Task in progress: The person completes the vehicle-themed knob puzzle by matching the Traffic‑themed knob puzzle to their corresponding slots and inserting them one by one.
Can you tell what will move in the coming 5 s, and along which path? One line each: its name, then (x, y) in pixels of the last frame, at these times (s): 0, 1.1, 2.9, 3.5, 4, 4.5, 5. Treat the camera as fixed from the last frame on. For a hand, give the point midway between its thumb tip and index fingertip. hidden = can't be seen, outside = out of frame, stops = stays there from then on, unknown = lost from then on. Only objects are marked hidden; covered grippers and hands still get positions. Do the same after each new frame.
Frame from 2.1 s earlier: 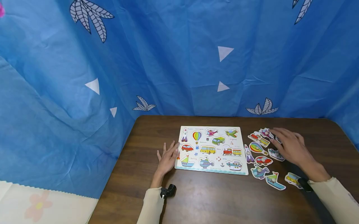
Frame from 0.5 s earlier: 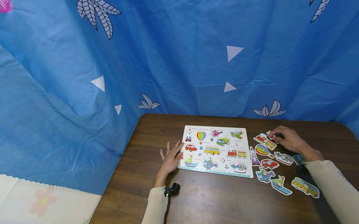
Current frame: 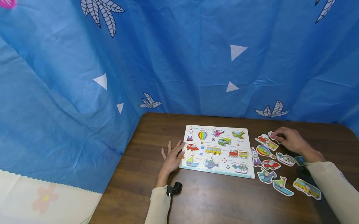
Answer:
pink helicopter puzzle piece: (274, 136) (252, 131) (217, 133) stops
right hand: (275, 138) (253, 132) (216, 135) stops

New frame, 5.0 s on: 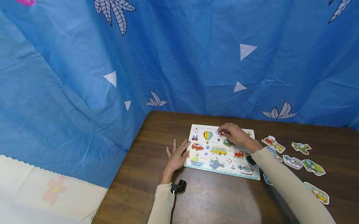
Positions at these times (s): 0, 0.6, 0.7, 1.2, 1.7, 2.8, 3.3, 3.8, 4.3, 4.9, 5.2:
red and yellow train puzzle piece: (273, 144) (273, 144) (273, 144) (273, 144) (273, 144) (273, 144) (274, 143) (271, 142) (266, 145) (258, 148) (253, 150)
right hand: (221, 133) (239, 131) (243, 132) (263, 138) (272, 143) (273, 146) (276, 145) (273, 145) (265, 148) (258, 151) (254, 152)

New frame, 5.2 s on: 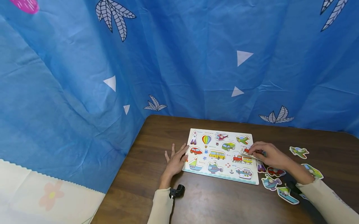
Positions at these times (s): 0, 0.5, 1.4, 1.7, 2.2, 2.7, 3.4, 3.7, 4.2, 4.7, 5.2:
red and yellow train puzzle piece: (251, 154) (245, 157) (243, 160) stops
right hand: (252, 156) (247, 160) (242, 164) (241, 164) (241, 164) (240, 163) (254, 157) (260, 155) (270, 154) (282, 153) (292, 153)

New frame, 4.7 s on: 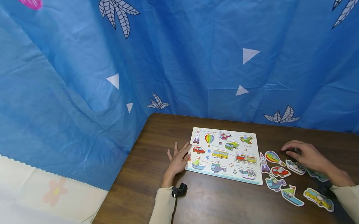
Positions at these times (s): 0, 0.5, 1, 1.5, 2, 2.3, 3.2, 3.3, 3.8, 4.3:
green airplane puzzle piece: (305, 153) (305, 153) (306, 151) (307, 152) (306, 152) (302, 150) (274, 143) (271, 143) (255, 140) (247, 140)
right hand: (288, 154) (298, 154) (303, 154) (306, 156) (304, 155) (301, 153) (275, 146) (271, 145) (255, 143) (247, 142)

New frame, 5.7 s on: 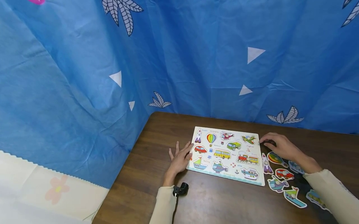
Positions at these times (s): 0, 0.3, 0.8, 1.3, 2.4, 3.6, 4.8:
green truck puzzle piece: (321, 175) (321, 175) (321, 175) (321, 175) (320, 175) (289, 159) (254, 148)
right hand: (264, 145) (274, 148) (291, 156) (311, 166) (322, 178) (289, 161) (254, 151)

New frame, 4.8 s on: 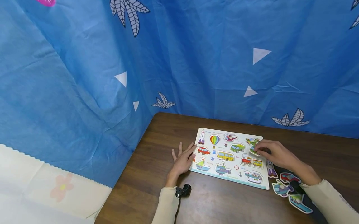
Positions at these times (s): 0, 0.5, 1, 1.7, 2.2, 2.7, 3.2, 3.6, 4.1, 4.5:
green truck puzzle piece: (258, 151) (247, 149) (238, 148) stops
right hand: (258, 154) (247, 151) (239, 151) (236, 150) (236, 150) (236, 150) (242, 149) (252, 151) (270, 156) (279, 162)

